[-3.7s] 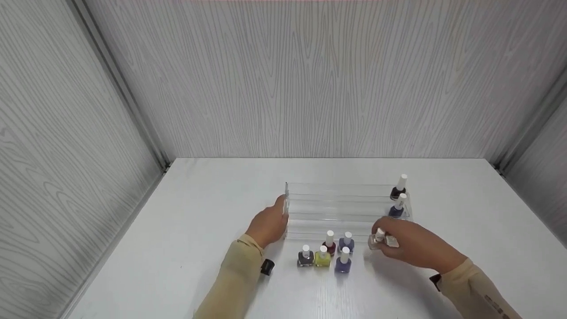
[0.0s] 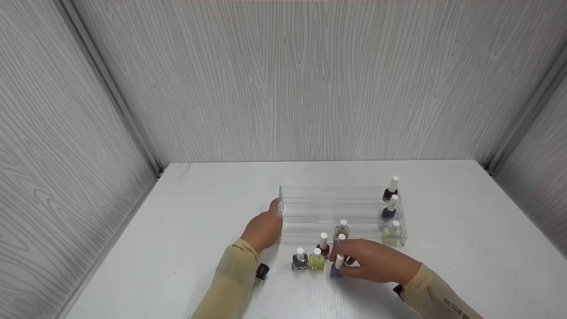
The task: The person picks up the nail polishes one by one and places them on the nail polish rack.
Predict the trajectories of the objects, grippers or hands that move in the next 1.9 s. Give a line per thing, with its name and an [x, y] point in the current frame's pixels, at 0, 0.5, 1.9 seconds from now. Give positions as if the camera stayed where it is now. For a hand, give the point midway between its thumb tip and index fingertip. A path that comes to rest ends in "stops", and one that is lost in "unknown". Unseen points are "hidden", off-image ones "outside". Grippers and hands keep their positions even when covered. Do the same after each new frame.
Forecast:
purple nail polish bottle: [337, 268] [339, 269] [358, 258]
right hand: [331, 261] [335, 266] [353, 256]

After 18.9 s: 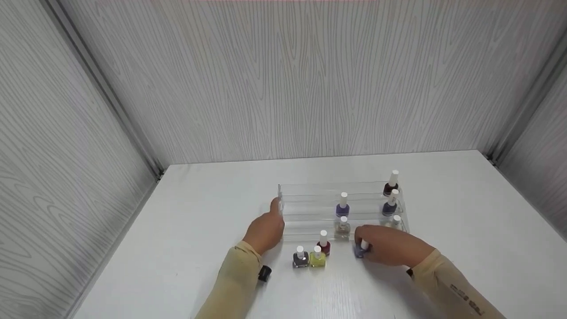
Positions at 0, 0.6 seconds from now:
lavender-blue nail polish bottle: [361, 250] [352, 242]
right hand: [357, 247] [346, 238]

